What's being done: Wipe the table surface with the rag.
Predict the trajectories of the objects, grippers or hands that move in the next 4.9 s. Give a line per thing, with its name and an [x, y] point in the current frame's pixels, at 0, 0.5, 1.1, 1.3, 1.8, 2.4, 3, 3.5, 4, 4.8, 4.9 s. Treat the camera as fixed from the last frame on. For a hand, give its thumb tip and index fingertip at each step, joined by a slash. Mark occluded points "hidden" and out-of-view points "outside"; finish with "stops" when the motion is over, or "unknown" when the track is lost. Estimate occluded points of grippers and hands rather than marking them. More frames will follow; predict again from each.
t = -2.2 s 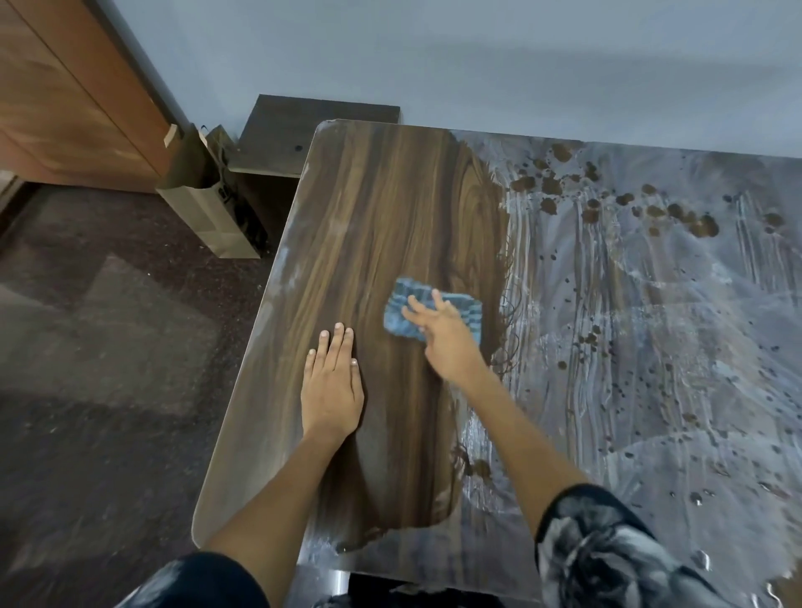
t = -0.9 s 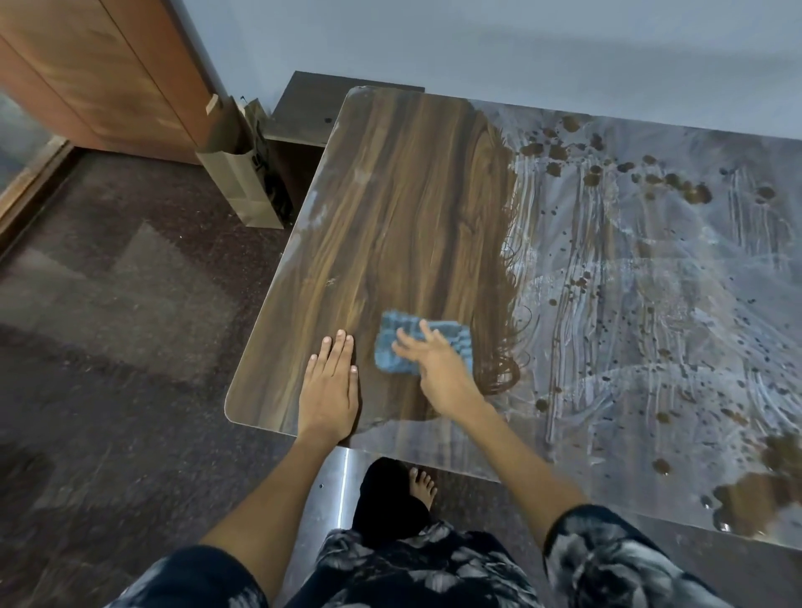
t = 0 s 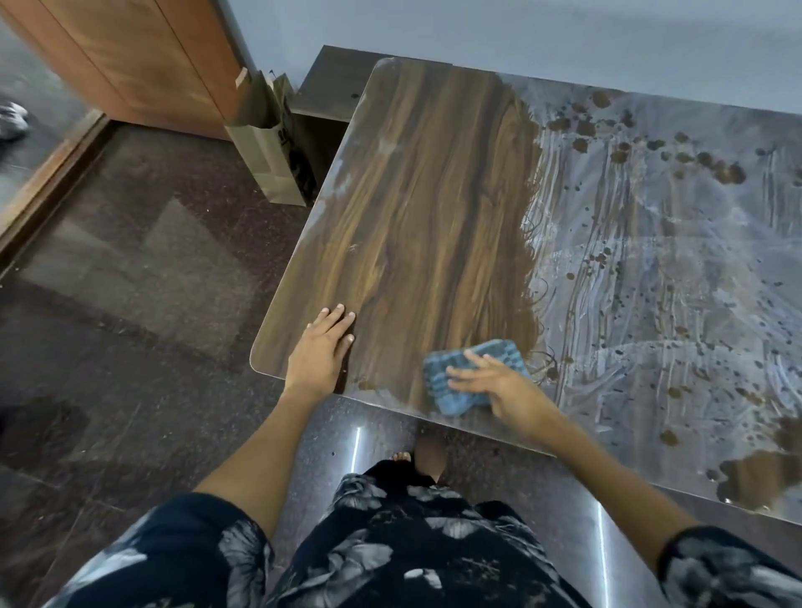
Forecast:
blue checked rag: [472, 375] [384, 384] [426, 393] [489, 412] [507, 381] [533, 320] [538, 278] [560, 200] [615, 182] [555, 189] [547, 217]
left hand: [347, 332]/[350, 312] [333, 333]/[335, 320] [370, 341]/[372, 323] [377, 332]/[363, 307] [457, 316]/[458, 291] [494, 239]/[490, 219] [505, 197]/[503, 178] [508, 177]/[507, 158] [511, 157]/[515, 143] [516, 146]/[515, 127] [516, 144]/[514, 125]
right hand: [488, 390]/[450, 370] [397, 399]/[351, 381] [441, 415]/[397, 383] [501, 435]/[470, 403] [511, 405]/[484, 377] [538, 342]/[510, 320] [548, 289]/[512, 288] [567, 220]/[541, 189] [612, 194]/[598, 169] [560, 208]/[531, 180] [558, 237]/[524, 211]

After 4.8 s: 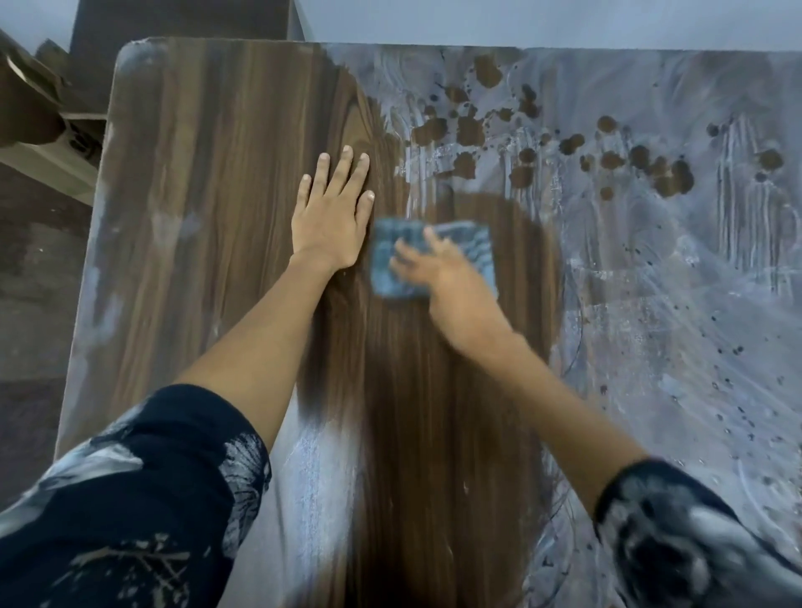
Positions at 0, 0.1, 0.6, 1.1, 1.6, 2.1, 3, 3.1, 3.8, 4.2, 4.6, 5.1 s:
blue checked rag: [432, 259] [429, 309] [435, 168] [482, 139] [505, 111] [481, 127] [345, 49] [324, 67] [407, 92] [506, 61] [492, 174] [464, 238]
left hand: [366, 191]/[359, 153] [366, 187]/[358, 150] [330, 189]/[341, 147] [372, 170]/[352, 126] [368, 160]/[350, 114] [353, 152]/[337, 116] [363, 157]/[326, 106] [362, 157]/[329, 112] [360, 153]/[347, 131] [363, 153]/[348, 127] [356, 152]/[350, 131] [346, 171]/[346, 140]
right hand: [445, 286]/[396, 251] [448, 333]/[394, 309] [435, 196]/[400, 156] [480, 157]/[454, 119] [506, 131]/[483, 98] [491, 151]/[458, 116] [338, 58]/[310, 36] [316, 82]/[289, 63] [408, 112]/[379, 93] [502, 67]/[481, 54] [511, 200]/[474, 182] [468, 263]/[436, 252]

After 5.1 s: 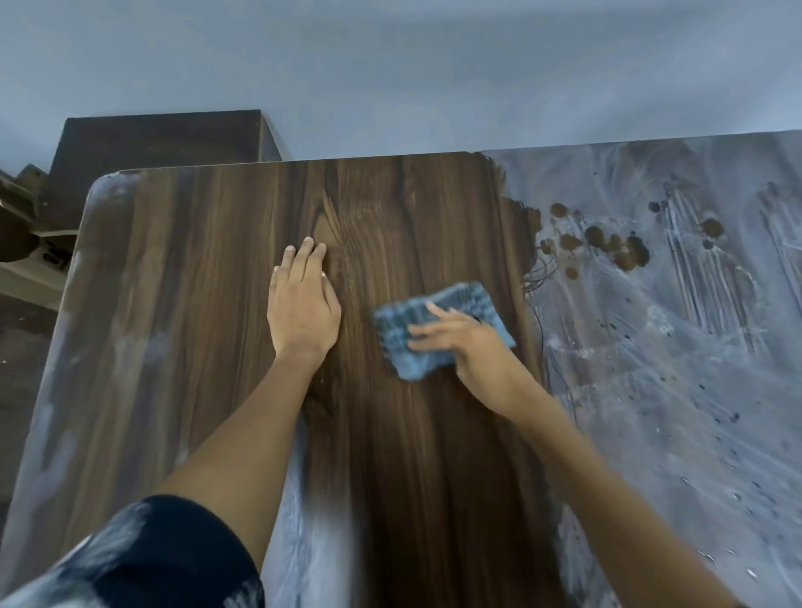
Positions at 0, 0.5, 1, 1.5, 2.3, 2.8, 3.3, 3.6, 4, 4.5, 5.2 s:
blue checked rag: [441, 328] [443, 348] [493, 362] [544, 461] [536, 516] outside outside outside outside outside [666, 579]
left hand: [318, 273]/[316, 244] [340, 350]/[323, 314] [363, 455]/[338, 407] [375, 544]/[348, 480] outside/[356, 541] outside outside outside outside outside/[530, 553] [522, 465]/[504, 418]
right hand: [448, 352]/[415, 345] [434, 370]/[415, 362] [476, 390]/[456, 378] [534, 484]/[508, 472] [535, 545]/[495, 512] outside outside outside outside outside [686, 606]/outside

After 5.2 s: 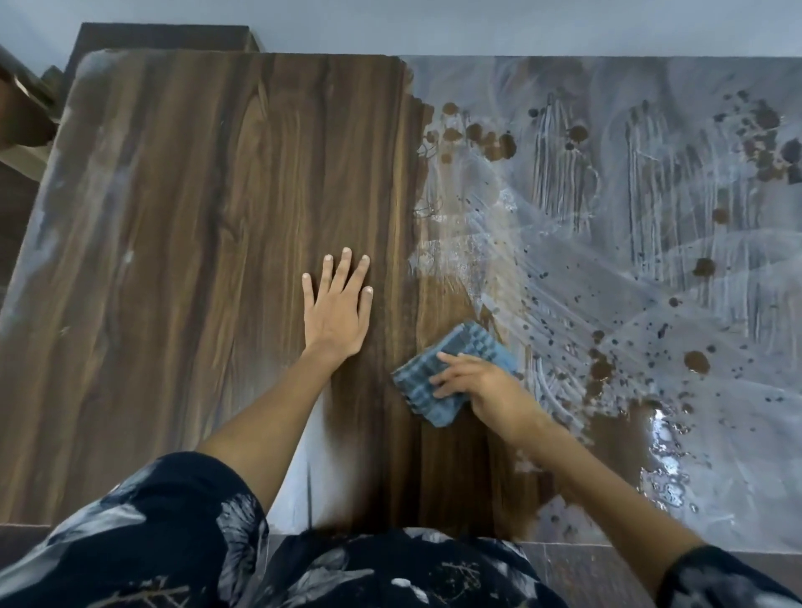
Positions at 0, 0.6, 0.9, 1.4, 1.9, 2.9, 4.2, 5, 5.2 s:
blue checked rag: [454, 371] [427, 314] [481, 225] [461, 258] [447, 159] [478, 120] [411, 63] [441, 73] [426, 110]
left hand: [365, 285]/[362, 254] [352, 258]/[347, 228] [364, 231]/[358, 202] [376, 176]/[362, 149] [385, 135]/[375, 112] [398, 122]/[388, 93] [424, 126]/[380, 68] [376, 98]/[354, 86] [374, 99]/[351, 90]
right hand: [461, 388]/[437, 394] [436, 335]/[406, 327] [472, 241]/[459, 227] [464, 276]/[436, 259] [442, 174]/[424, 168] [480, 133]/[459, 113] [403, 72]/[383, 51] [438, 76]/[418, 55] [424, 124]/[397, 99]

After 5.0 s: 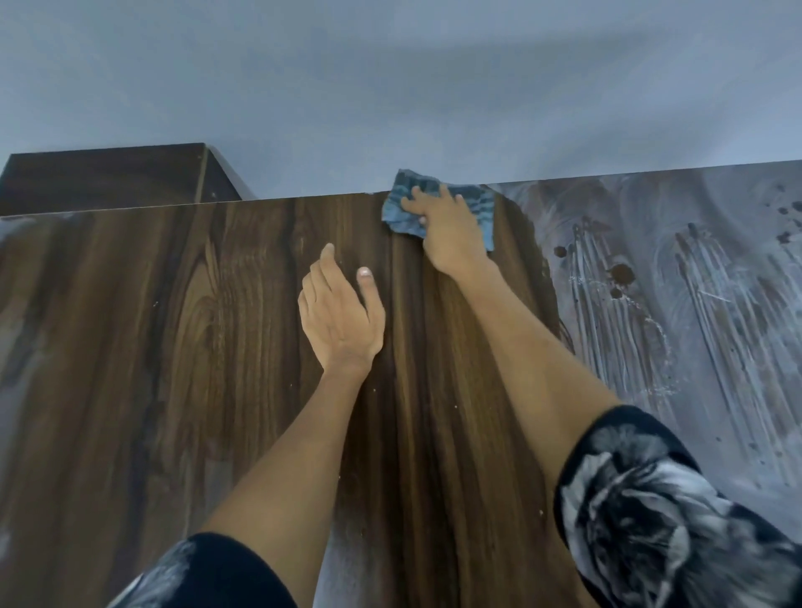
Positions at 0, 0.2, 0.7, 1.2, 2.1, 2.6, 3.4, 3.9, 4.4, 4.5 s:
blue checked rag: [437, 212] [427, 265] [459, 264] [509, 415] [496, 455] outside outside outside outside outside
left hand: [362, 266]/[331, 247] [361, 270]/[328, 253] [352, 303]/[344, 275] [354, 362]/[357, 334] outside/[333, 543] outside outside outside outside outside
right hand: [434, 217]/[406, 193] [426, 281]/[388, 255] [452, 276]/[427, 238] [525, 441]/[478, 406] [486, 471]/[446, 419] outside/[491, 571] outside outside outside outside

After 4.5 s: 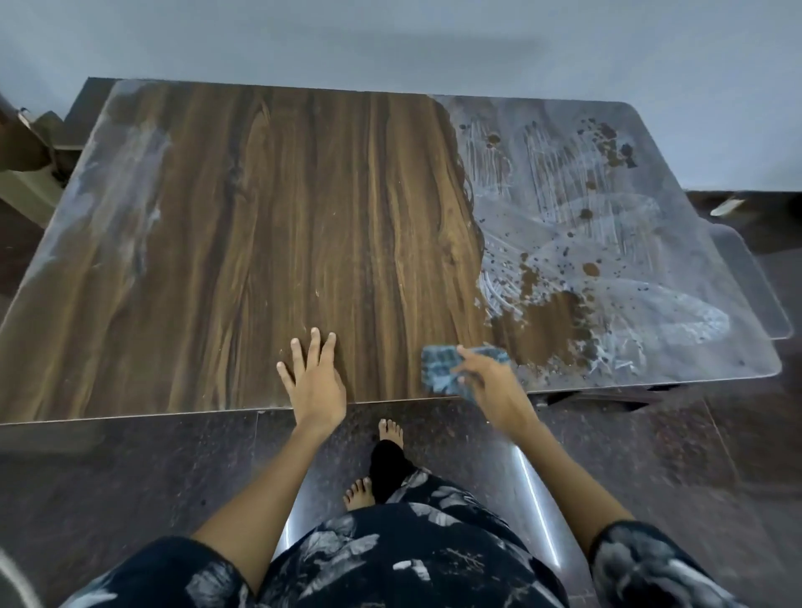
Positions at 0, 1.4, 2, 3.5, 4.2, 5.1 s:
blue checked rag: [464, 370] [525, 273] [514, 268] [512, 169] [499, 141] [462, 122]
left hand: [325, 368]/[326, 330] [437, 270]/[427, 249] [426, 235]/[417, 214] [439, 170]/[432, 154] [426, 148]/[426, 131] [425, 134]/[421, 119]
right hand: [468, 377]/[456, 373] [521, 283]/[511, 268] [510, 279]/[493, 263] [502, 175]/[498, 164] [490, 142]/[488, 133] [454, 125]/[447, 118]

